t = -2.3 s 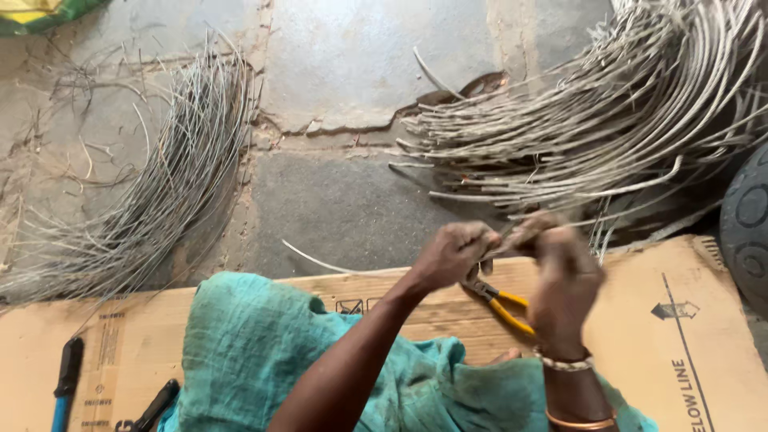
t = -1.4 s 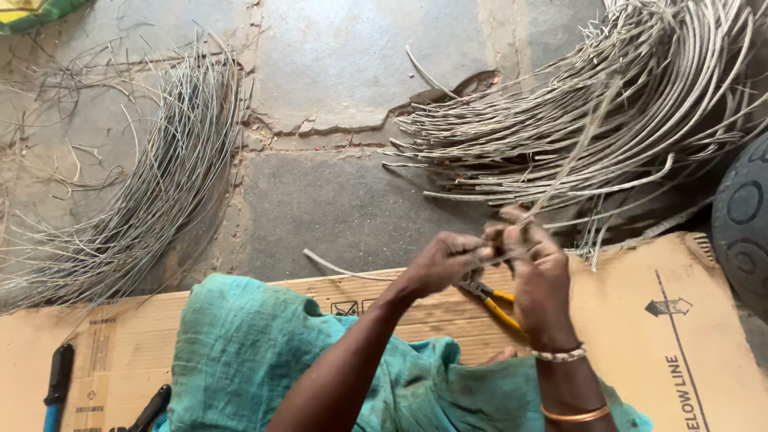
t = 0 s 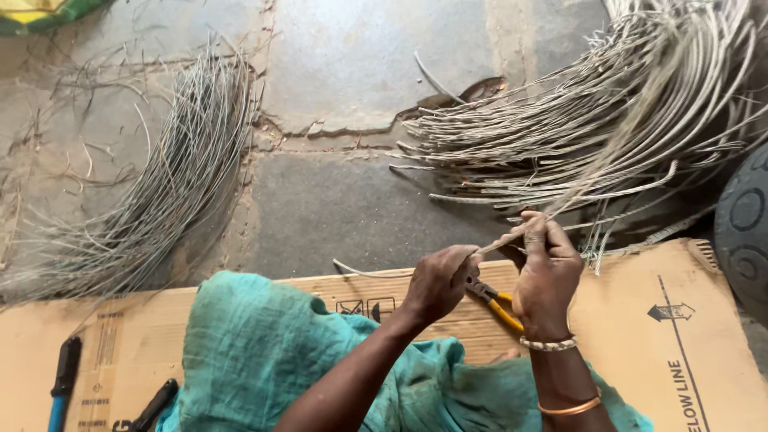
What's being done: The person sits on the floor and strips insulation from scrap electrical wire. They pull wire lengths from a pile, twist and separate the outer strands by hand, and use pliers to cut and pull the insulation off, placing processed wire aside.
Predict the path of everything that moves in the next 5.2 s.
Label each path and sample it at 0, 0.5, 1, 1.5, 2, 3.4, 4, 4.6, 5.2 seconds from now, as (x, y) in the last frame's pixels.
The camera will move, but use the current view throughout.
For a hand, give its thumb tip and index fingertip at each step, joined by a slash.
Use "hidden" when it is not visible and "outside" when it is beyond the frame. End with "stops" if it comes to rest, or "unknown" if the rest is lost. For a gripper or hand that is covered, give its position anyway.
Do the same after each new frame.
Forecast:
grey stranded cable: (504, 240) (498, 234) (482, 257) (515, 252) (508, 212) (540, 249) (511, 209) (556, 233) (608, 228)
left hand: (478, 256)/(478, 256) (488, 245)/(489, 259) (475, 232)/(477, 247) (482, 259)/(481, 273) (480, 233)/(476, 251) (481, 258)/(484, 256) (479, 226)/(481, 234) (489, 261)/(494, 255) (492, 242)/(494, 251)
right hand: (535, 221)/(526, 214) (555, 221)/(545, 204) (526, 235)/(514, 230) (537, 222)/(521, 223) (544, 222)/(531, 211) (554, 219)/(548, 215) (541, 226)/(531, 222) (573, 208)/(581, 189) (598, 232)/(592, 214)

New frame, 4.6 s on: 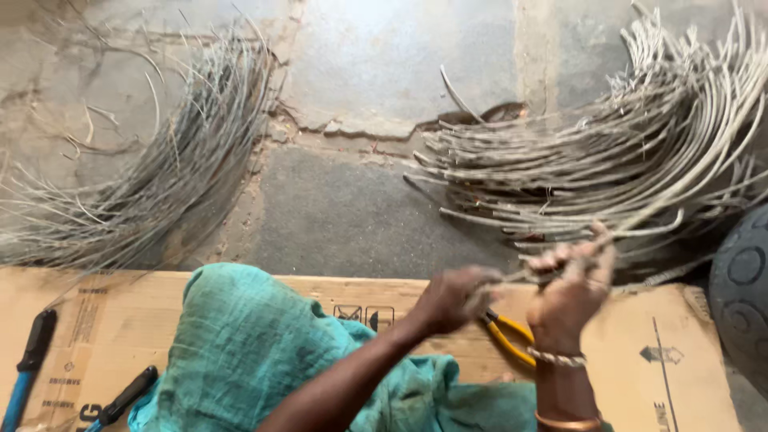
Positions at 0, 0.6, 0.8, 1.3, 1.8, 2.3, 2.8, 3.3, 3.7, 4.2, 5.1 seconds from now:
grey stranded cable: (564, 264) (621, 267) (636, 284) (628, 277) (589, 274) (551, 267) (471, 188) (462, 113) (415, 153) (422, 224) (448, 245)
thin metal core wire: hidden (533, 229) (487, 207) (346, 141) (174, 195) hidden hidden hidden hidden hidden hidden
left hand: (496, 283)/(500, 278) (497, 265)/(497, 273) (473, 225)/(474, 228) (321, 183)/(337, 184) (159, 211)/(154, 200) (440, 248)/(459, 226) (458, 193)/(436, 189) (460, 82)/(448, 76) (393, 114)/(413, 140) (448, 230)/(446, 203) (470, 217)/(471, 214)
right hand: (583, 242)/(592, 224) (611, 270)/(607, 252) (643, 281)/(634, 262) (634, 254)/(645, 240) (613, 239)/(610, 227) (562, 260)/(559, 241) (575, 251)/(578, 235) (504, 249)/(510, 223) (458, 274)/(443, 256) (474, 272)/(475, 258) (480, 263)/(466, 280)

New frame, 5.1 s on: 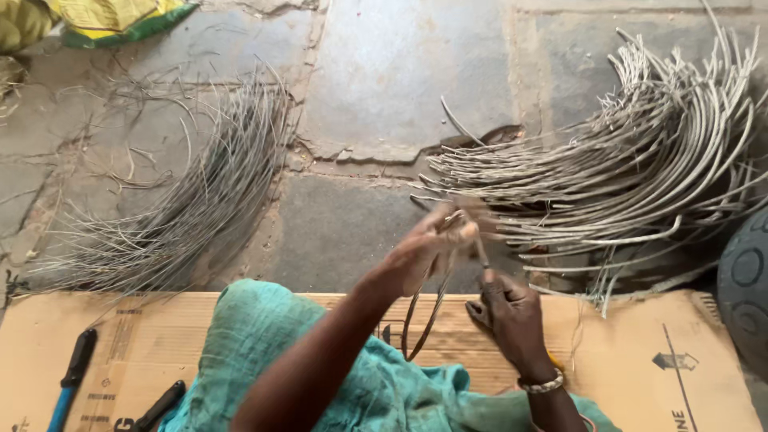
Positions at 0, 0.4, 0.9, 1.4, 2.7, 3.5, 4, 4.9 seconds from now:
grey stranded cable: (454, 258) (458, 266) (516, 266) hidden hidden hidden hidden hidden
grey stranded cable: hidden hidden hidden hidden (588, 248) (519, 280) (408, 297) (478, 260)
yellow-handled pliers: (494, 330) (494, 330) (494, 330) (494, 330) (494, 330) (527, 349) (509, 334) (469, 314)
left hand: (471, 229)/(473, 227) (466, 207)/(452, 239) (397, 235)/(400, 222) (328, 278)/(333, 273) (554, 232)/(557, 226) (397, 273)/(400, 272) (298, 268)/(310, 267) (494, 271)/(502, 263)
right hand: (486, 275)/(474, 292) (440, 299)/(434, 284) (492, 288)/(491, 272) outside (419, 316)/(420, 311) (445, 312)/(452, 308) (469, 330)/(495, 302) (447, 318)/(442, 311)

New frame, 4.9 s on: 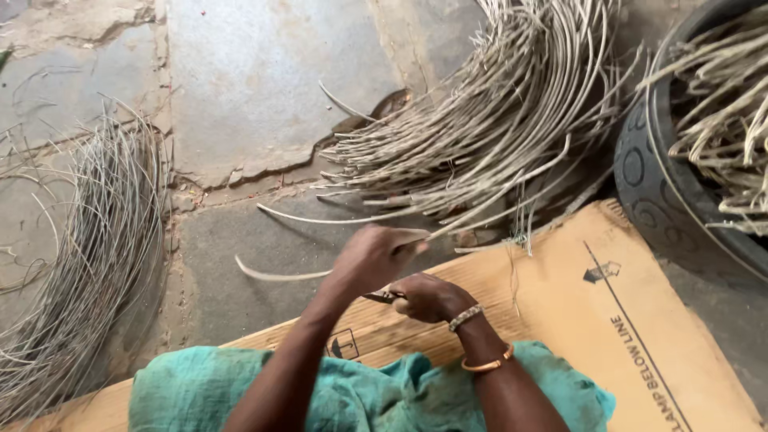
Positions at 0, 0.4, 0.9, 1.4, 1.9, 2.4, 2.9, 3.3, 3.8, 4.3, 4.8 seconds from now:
grey stranded cable: (402, 242) (311, 267) (296, 292) (294, 313) (277, 316) (179, 316) (219, 324) (187, 295) outside (156, 381) (262, 340)
yellow-handled pliers: (408, 301) (414, 275) (436, 228) (440, 225) (431, 233) (412, 283) (437, 241) (448, 249) (441, 239) (448, 245) (451, 238)
left hand: (420, 248)/(426, 237) (306, 280)/(313, 257) (290, 308)/(299, 281) (278, 330)/(299, 299) (264, 335)/(280, 307) (203, 328)/(178, 337) (226, 321)/(199, 336) (192, 323)/(174, 321) outside (115, 406)/(96, 409) (245, 355)/(233, 355)
right hand: (398, 305)/(393, 299) (404, 272)/(397, 256) (431, 239)/(421, 212) (435, 233)/(428, 208) (429, 247)/(420, 250) (428, 272)/(419, 251) (410, 241)/(419, 241) (408, 249)/(418, 255) (424, 243)/(427, 249) (425, 239)/(444, 238) (423, 238)/(445, 247)

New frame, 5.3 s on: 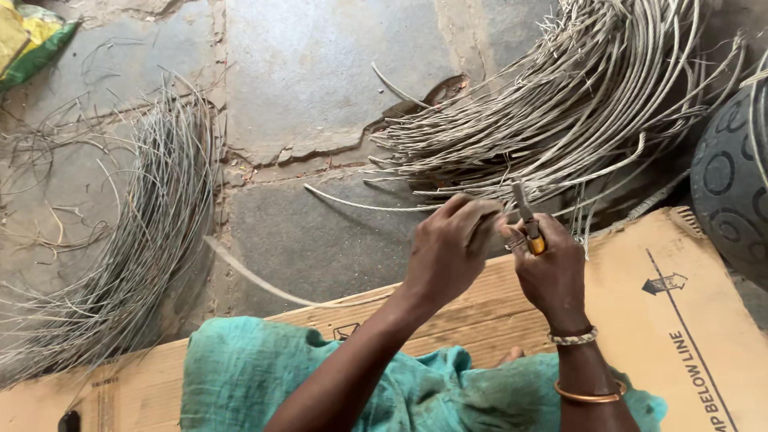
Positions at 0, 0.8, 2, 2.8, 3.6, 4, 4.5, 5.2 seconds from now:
grey stranded cable: (366, 300) (375, 291) (363, 288) (361, 297) (356, 296) (356, 308) (355, 318) (357, 339)
yellow-handled pliers: (533, 230) (534, 232) (525, 247) (523, 248) (519, 252) (513, 260) (513, 255) (502, 283)
left hand: (498, 220)/(496, 208) (496, 213)/(482, 213) (483, 215)/(474, 209) (481, 221)/(473, 215) (468, 219)/(473, 217) (462, 227)/(468, 218) (468, 227)/(471, 213) (461, 229)/(463, 222)
right hand: (505, 229)/(519, 225) (521, 222)/(537, 193) (526, 259)/(526, 227) (501, 260)/(526, 238) (498, 254)/(520, 236) (496, 262)/(513, 242) (491, 257)/(511, 241) (488, 258)/(508, 222)

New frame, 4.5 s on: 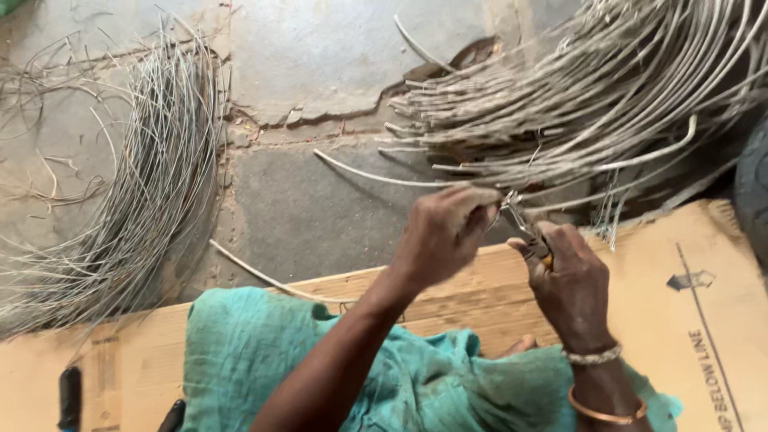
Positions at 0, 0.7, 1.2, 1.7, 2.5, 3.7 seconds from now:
grey stranded cable: (366, 298) (365, 316) (377, 316) (406, 294) (428, 244) (432, 264)
yellow-handled pliers: (536, 241) (522, 270) (511, 290) stops
left hand: (494, 209)/(499, 194) (482, 210)/(485, 202) (496, 226)/(499, 224) (500, 227)/(505, 229) (560, 209)/(560, 215) (540, 225)/(543, 246)
right hand: (512, 241)/(535, 226) (508, 242)/(533, 206) (510, 226)/(508, 210) (521, 215)/(516, 207) (607, 220)/(598, 230) (581, 203)/(561, 203)

